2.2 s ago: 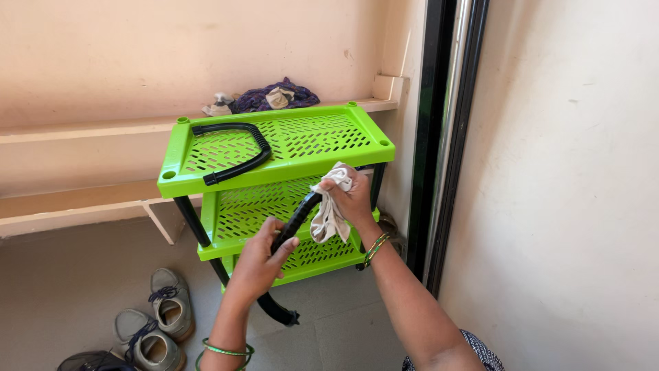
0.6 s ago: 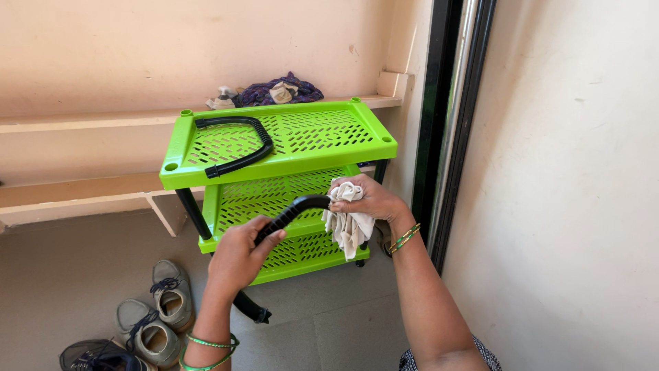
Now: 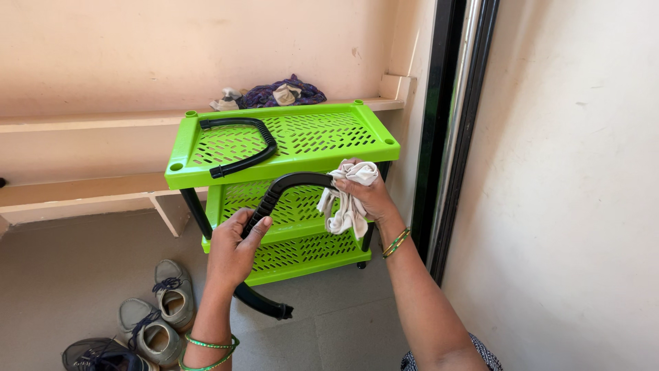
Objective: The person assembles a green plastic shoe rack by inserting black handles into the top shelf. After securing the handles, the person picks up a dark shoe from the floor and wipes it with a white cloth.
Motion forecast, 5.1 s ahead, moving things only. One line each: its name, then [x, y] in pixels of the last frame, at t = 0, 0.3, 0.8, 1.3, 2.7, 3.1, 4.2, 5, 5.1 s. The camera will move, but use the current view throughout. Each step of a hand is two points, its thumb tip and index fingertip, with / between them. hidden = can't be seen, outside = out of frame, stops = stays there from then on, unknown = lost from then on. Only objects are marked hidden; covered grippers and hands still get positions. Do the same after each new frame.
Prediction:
black curved plastic handle: [253, 221] [266, 219] [189, 196] [195, 224] [246, 224] [258, 228] [261, 230] [233, 222] [233, 227]
white cloth: [347, 196] [347, 186] [273, 217] [241, 247] [317, 215] [306, 216] [296, 235] [293, 230] [288, 236]
left hand: [269, 219]/[262, 224] [276, 218]/[273, 230] [202, 204]/[214, 205] [185, 214]/[201, 216] [266, 225]/[241, 225] [276, 232]/[252, 232] [277, 234]/[253, 235] [249, 225]/[224, 230] [247, 230]/[220, 237]
right hand: [340, 183]/[344, 166] [365, 156]/[362, 155] [305, 192]/[305, 187] [240, 257]/[233, 219] [308, 221]/[303, 199] [290, 222]/[301, 216] [299, 220]/[300, 220] [298, 229]/[295, 220] [289, 229]/[289, 225]

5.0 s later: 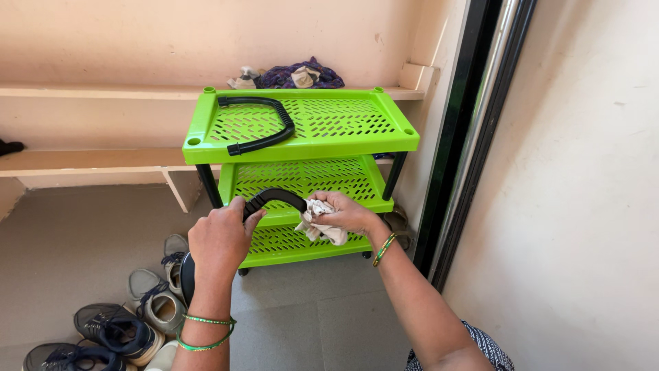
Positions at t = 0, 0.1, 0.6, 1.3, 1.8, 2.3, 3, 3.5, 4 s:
black curved plastic handle: [247, 209] [246, 214] [247, 215] [296, 222] [316, 210] [377, 181] [418, 100] [403, 78] [325, 98]
white cloth: [321, 222] [314, 229] [332, 216] [329, 193] [362, 234] stops
green plastic shoe rack: [304, 167] [304, 167] [304, 167] [304, 167] [304, 167] [304, 167] [291, 181] [307, 212] [313, 210]
left hand: [263, 213]/[238, 217] [260, 218]/[233, 223] [259, 219]/[235, 217] [301, 229]/[296, 220] [305, 207]/[293, 198] [287, 167]/[290, 163] [287, 182]/[291, 181] [337, 212]/[335, 205] [239, 238]/[258, 235]
right hand: [311, 221]/[308, 211] [301, 220]/[301, 217] [340, 193]/[335, 200] [329, 197]/[340, 181] [341, 218]/[342, 220] [418, 188]/[418, 196] [459, 148]/[451, 159] [455, 138]/[439, 143] [393, 169]/[374, 170]

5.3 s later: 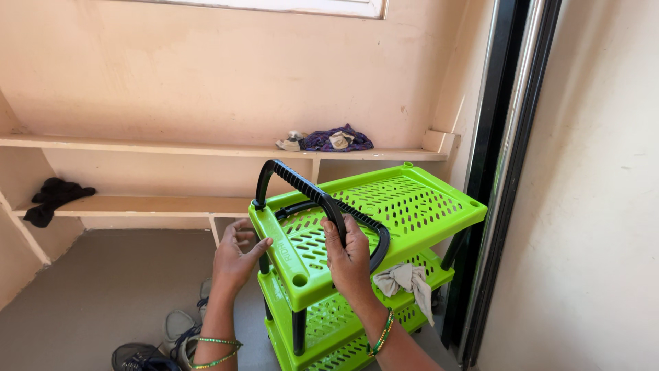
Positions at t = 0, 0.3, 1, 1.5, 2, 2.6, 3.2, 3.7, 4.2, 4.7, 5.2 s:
black curved plastic handle: [302, 184] [297, 183] [293, 177] [276, 178] [276, 177] [276, 176] [278, 179] [271, 183] [275, 184] stops
left hand: [270, 241]/[242, 221] [281, 231]/[248, 199] [271, 216]/[254, 187] [266, 212]/[253, 192] [264, 213]/[252, 192] [264, 213]/[251, 191] [264, 213]/[251, 188] [261, 204]/[255, 188] [248, 197]/[245, 182] [254, 206]/[250, 181] [254, 205]/[251, 181]
right hand: [327, 225]/[322, 229] [319, 223]/[317, 228] [308, 220]/[304, 217] [295, 223]/[291, 222] [291, 222]/[290, 226] [295, 216]/[297, 231] [296, 223]/[296, 238] [287, 231]/[288, 241] [290, 230]/[291, 243] [287, 233]/[289, 244] [293, 230]/[293, 243]

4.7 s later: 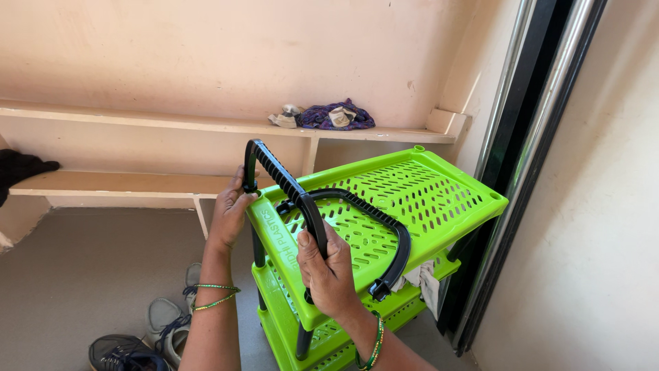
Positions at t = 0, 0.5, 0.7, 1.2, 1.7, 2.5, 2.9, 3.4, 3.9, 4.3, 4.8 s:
black curved plastic handle: [280, 173] [285, 172] [286, 171] [286, 173] [271, 147] [355, 150] [308, 151] [297, 160] [284, 164] [280, 166] [277, 165]
left hand: [252, 195]/[247, 166] [253, 195]/[249, 166] [255, 195]/[251, 167] [261, 192]/[249, 168] [179, 180]/[191, 181] [343, 257]/[325, 234] [197, 200]/[217, 200] [251, 208]/[241, 174] [248, 200]/[248, 172] [264, 203]/[250, 174] [264, 203]/[249, 175]
right hand: [301, 236]/[302, 249] [308, 232]/[307, 247] [309, 231]/[305, 245] [306, 232]/[304, 246] [340, 184]/[328, 195] [357, 177]/[331, 161] [353, 192]/[322, 196] [333, 199]/[307, 204] [312, 213]/[291, 217] [312, 217]/[291, 223] [307, 222]/[289, 228]

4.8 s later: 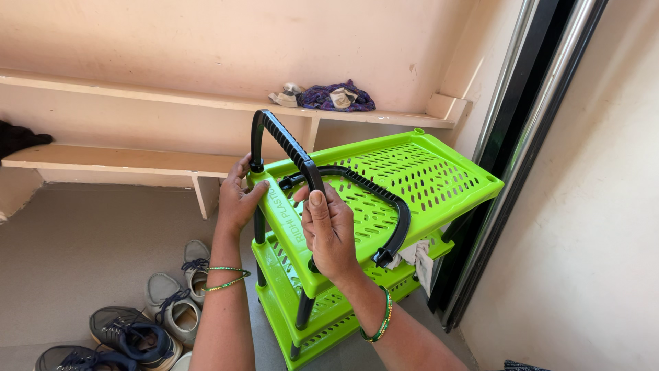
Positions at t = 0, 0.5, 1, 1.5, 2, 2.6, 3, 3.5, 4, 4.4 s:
black curved plastic handle: [287, 139] [288, 140] [290, 142] [310, 144] [294, 150] [299, 157] [292, 155] [295, 160] [303, 154] [315, 153]
left hand: [266, 182]/[251, 154] [269, 181]/[252, 154] [270, 179]/[254, 157] [279, 179]/[255, 160] [276, 177]/[255, 163] [276, 181]/[255, 167] [275, 180]/[254, 165] [274, 183]/[256, 167] [276, 201]/[260, 166] [280, 193]/[262, 165]
right hand: [316, 196]/[297, 202] [322, 196]/[314, 219] [324, 198]/[316, 221] [338, 193]/[326, 220] [319, 203]/[315, 230] [323, 208]/[314, 230] [308, 155]/[304, 152] [235, 130]/[254, 143] [243, 118]/[257, 136] [251, 121]/[260, 136]

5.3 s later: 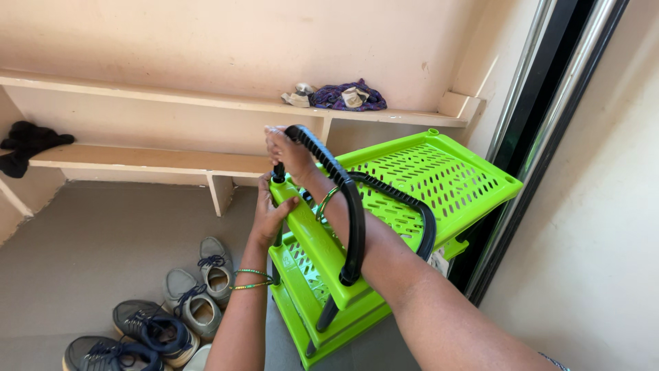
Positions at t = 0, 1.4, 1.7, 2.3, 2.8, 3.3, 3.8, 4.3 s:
black curved plastic handle: [327, 160] [320, 156] [315, 150] [318, 149] [312, 147] [301, 153] stops
left hand: [297, 199]/[280, 173] [282, 179]/[257, 148] [299, 185]/[268, 148] [298, 186]/[268, 152] [298, 186]/[267, 151] [296, 185]/[266, 150] [293, 185]/[273, 155] [296, 186]/[272, 156]
right hand: [268, 131]/[274, 146] [287, 160]/[283, 149] [372, 183]/[343, 202] [342, 204]/[353, 234] [337, 207]/[345, 232] [325, 223]/[335, 239] [319, 228]/[327, 240] [319, 225]/[327, 240]

